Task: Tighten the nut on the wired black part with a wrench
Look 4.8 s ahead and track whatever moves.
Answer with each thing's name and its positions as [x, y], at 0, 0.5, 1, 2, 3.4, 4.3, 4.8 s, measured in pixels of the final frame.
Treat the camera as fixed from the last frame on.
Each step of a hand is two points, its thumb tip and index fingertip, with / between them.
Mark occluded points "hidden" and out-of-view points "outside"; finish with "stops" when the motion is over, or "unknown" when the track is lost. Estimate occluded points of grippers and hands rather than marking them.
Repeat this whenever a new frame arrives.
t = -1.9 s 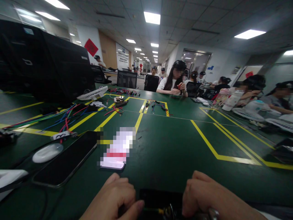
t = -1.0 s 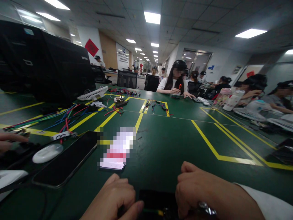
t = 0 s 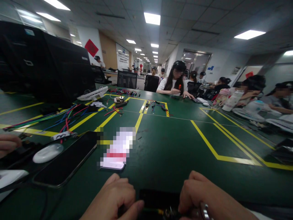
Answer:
silver metal wrench: [201, 213] [200, 209] [199, 205] [200, 213] [203, 208] [196, 209] [198, 204]
left hand: [140, 202]/[126, 219] [139, 201]/[126, 217] [140, 202]/[125, 219] [140, 201]/[126, 218] [153, 196]/[136, 210] [140, 200]/[126, 218] [140, 202]/[125, 219]
right hand: outside/[173, 215] outside [182, 215]/outside outside [181, 216]/[189, 215] outside outside

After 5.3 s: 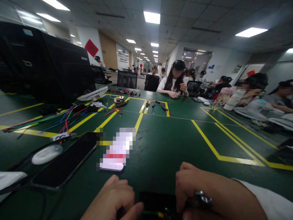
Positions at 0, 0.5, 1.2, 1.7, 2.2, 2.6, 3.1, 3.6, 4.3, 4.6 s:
silver metal wrench: [198, 200] [206, 215] [200, 212] [198, 203] [205, 211] outside [201, 214] [201, 209] outside [201, 216]
right hand: [183, 219]/[187, 218] [181, 217]/outside outside/[170, 214] [169, 218]/[176, 215] [183, 219]/[188, 218] outside/[167, 210] outside [183, 216]/outside outside outside

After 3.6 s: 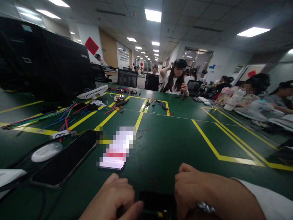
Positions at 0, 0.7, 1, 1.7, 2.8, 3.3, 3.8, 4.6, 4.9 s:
silver metal wrench: [202, 208] outside [202, 215] [200, 206] [211, 217] [206, 214] [201, 206] [209, 215] [204, 214]
right hand: [184, 215]/outside outside outside outside outside outside [182, 217]/outside outside outside

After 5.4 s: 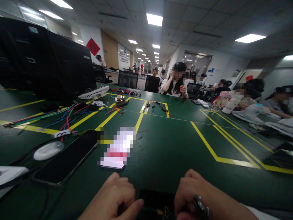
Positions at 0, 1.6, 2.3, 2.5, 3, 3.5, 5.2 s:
silver metal wrench: [197, 207] hidden [201, 209] [197, 205] [197, 200] outside [206, 209]

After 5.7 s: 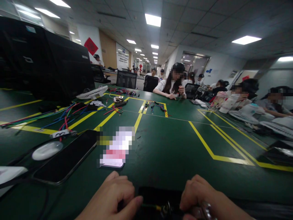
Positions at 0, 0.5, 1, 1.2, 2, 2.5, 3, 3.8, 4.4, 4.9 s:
silver metal wrench: [198, 204] [195, 206] [186, 194] [187, 189] [200, 212] [193, 206] [190, 200] [200, 208] [192, 204] [191, 198]

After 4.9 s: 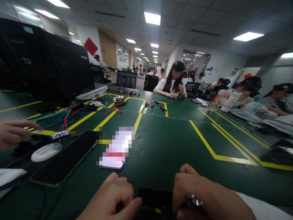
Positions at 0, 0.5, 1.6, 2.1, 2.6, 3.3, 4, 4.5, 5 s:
silver metal wrench: [192, 201] [190, 196] [200, 213] [198, 207] [196, 199] [198, 208] [200, 213] [189, 195] [194, 198]
right hand: [178, 211]/outside [176, 210]/[180, 216] outside unknown

